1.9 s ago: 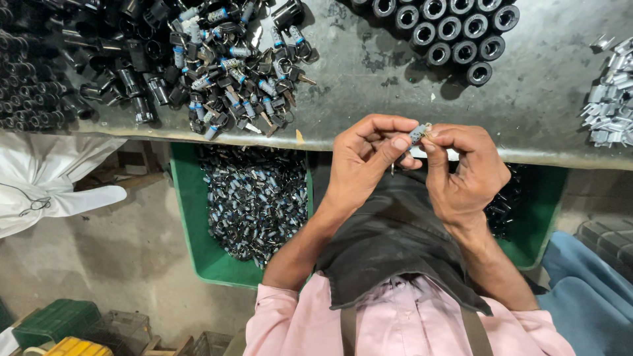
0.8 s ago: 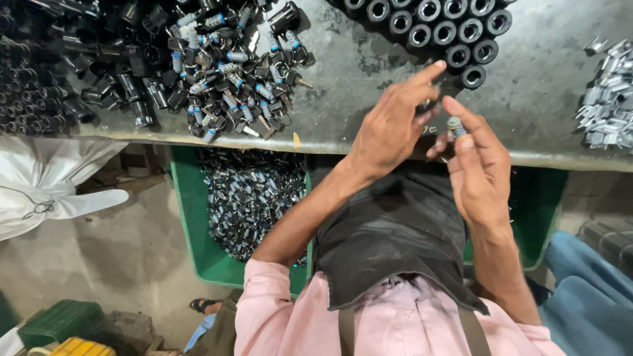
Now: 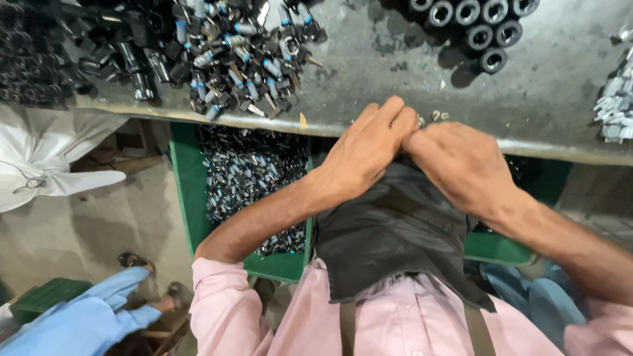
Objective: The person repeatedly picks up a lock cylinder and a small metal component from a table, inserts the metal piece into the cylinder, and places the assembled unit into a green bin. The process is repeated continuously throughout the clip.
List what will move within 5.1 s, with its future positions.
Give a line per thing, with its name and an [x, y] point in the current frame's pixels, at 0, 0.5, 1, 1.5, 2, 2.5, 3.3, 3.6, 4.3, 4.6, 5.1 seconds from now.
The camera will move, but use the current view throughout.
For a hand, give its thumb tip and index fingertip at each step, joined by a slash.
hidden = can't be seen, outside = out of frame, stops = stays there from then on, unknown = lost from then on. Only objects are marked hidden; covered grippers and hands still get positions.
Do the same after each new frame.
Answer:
grey and blue lock cylinder with key: hidden hidden hidden [419, 121] [436, 125] [494, 117] [426, 143] [404, 151] hidden hidden hidden
black cylindrical lock housing: [440, 14] [440, 14] [440, 14] [440, 14] [440, 14] [431, 36] hidden hidden hidden [488, 207] [498, 213]
small brass clip: hidden hidden [446, 151] [429, 122] hidden hidden hidden hidden hidden hidden hidden
left hand: [402, 147]/[414, 127] outside unknown
right hand: [419, 159]/[419, 148] [494, 187]/[494, 151] [448, 154]/[453, 144] [429, 127]/[445, 125] [445, 128]/[462, 125] [500, 114]/[483, 109] [421, 153]/[427, 141] [406, 167]/[412, 152] [456, 176]/[444, 175] [501, 189]/[486, 189] [513, 192]/[499, 194]

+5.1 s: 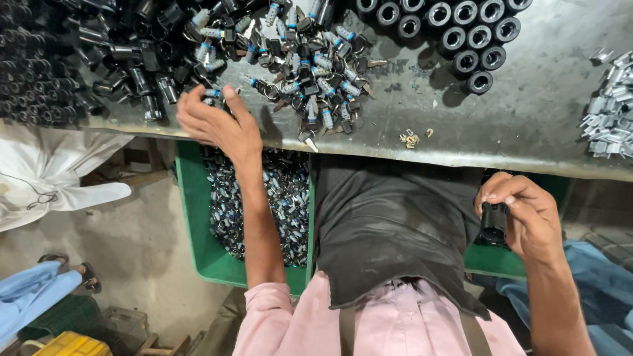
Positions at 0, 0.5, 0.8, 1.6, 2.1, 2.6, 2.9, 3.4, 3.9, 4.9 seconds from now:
grey and blue lock cylinder with key: hidden hidden hidden [372, 123] [362, 122] [372, 134] [385, 138] [396, 143] [410, 137] [419, 122]
black cylindrical lock housing: [493, 222] [525, 244] hidden hidden hidden hidden hidden hidden hidden hidden
black cylindrical lock housing: [409, 26] [409, 26] [409, 26] [409, 26] [409, 26] [409, 26] [409, 26] [409, 26] [409, 26] [407, 125]
small brass clip: hidden hidden hidden hidden hidden hidden [411, 146] [406, 140] [421, 133] hidden
left hand: [234, 84]/[204, 82] [333, 70]/[331, 55] [346, 39]/[352, 20] [366, 129]/[375, 118] [362, 125]/[344, 94] [371, 142]/[375, 127] [373, 145]/[385, 137] [381, 147]/[394, 140] [400, 148]/[407, 136] [407, 132]/[427, 101]
right hand: [508, 201]/[494, 203] [532, 218]/[519, 228] [498, 219]/[489, 196] [402, 160]/[401, 148] [413, 144]/[417, 135] [400, 165]/[402, 144] [410, 156]/[415, 150] [414, 144]/[422, 136] [424, 141]/[436, 134] [425, 134]/[433, 116]

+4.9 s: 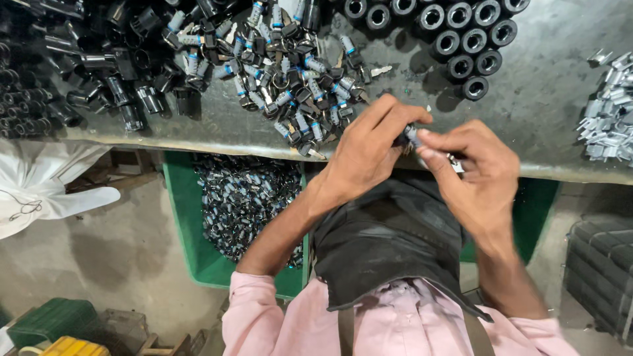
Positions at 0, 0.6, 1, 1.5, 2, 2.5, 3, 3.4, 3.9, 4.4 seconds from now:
grey and blue lock cylinder with key: hidden hidden hidden [351, 112] [373, 131] [401, 143] [447, 149] [446, 130] [404, 159] hidden
black cylindrical lock housing: [379, 17] [379, 17] [379, 17] [379, 17] [379, 17] [379, 17] [379, 17] [395, 82] hidden hidden
small brass clip: hidden hidden hidden hidden [405, 163] [415, 143] hidden hidden hidden hidden
left hand: [401, 143]/[422, 113] [436, 213]/[457, 183] [354, 38]/[340, 32] [353, 119]/[350, 105] [366, 139]/[370, 124] [388, 148]/[400, 138] [414, 121]/[402, 109] [407, 85]/[397, 67] [393, 155]/[411, 134] [396, 169]/[408, 152]
right hand: [420, 148]/[428, 129] [461, 193]/[474, 169] [412, 181]/[414, 155] [410, 166]/[409, 159] [413, 169]/[412, 156] [424, 149]/[434, 141] [449, 150]/[437, 137] [450, 144]/[440, 123] [415, 171]/[417, 159] [409, 188]/[409, 180]

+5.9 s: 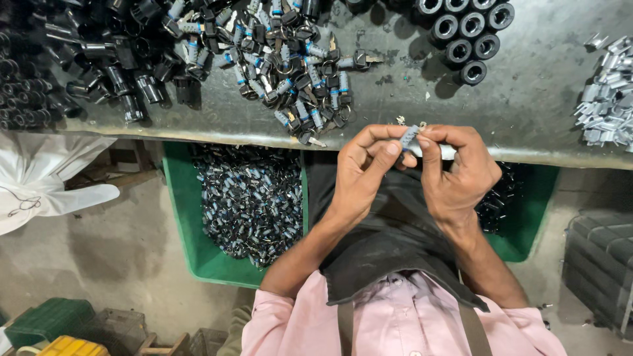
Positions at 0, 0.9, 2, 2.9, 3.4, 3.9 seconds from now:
grey and blue lock cylinder with key: [408, 137] [452, 125] hidden hidden hidden hidden
grey and blue lock cylinder with key: hidden hidden hidden [399, 130] [430, 135] [519, 136]
black cylindrical lock housing: [356, 3] hidden [466, 219] hidden hidden hidden
black cylindrical lock housing: [474, 72] [474, 72] [474, 72] [474, 72] [474, 72] [460, 90]
right hand: [424, 133]/[435, 133] [459, 124]/[447, 121] [482, 206]/[486, 177] [434, 136]/[431, 126] [437, 140]/[445, 125] [529, 132]/[509, 125]

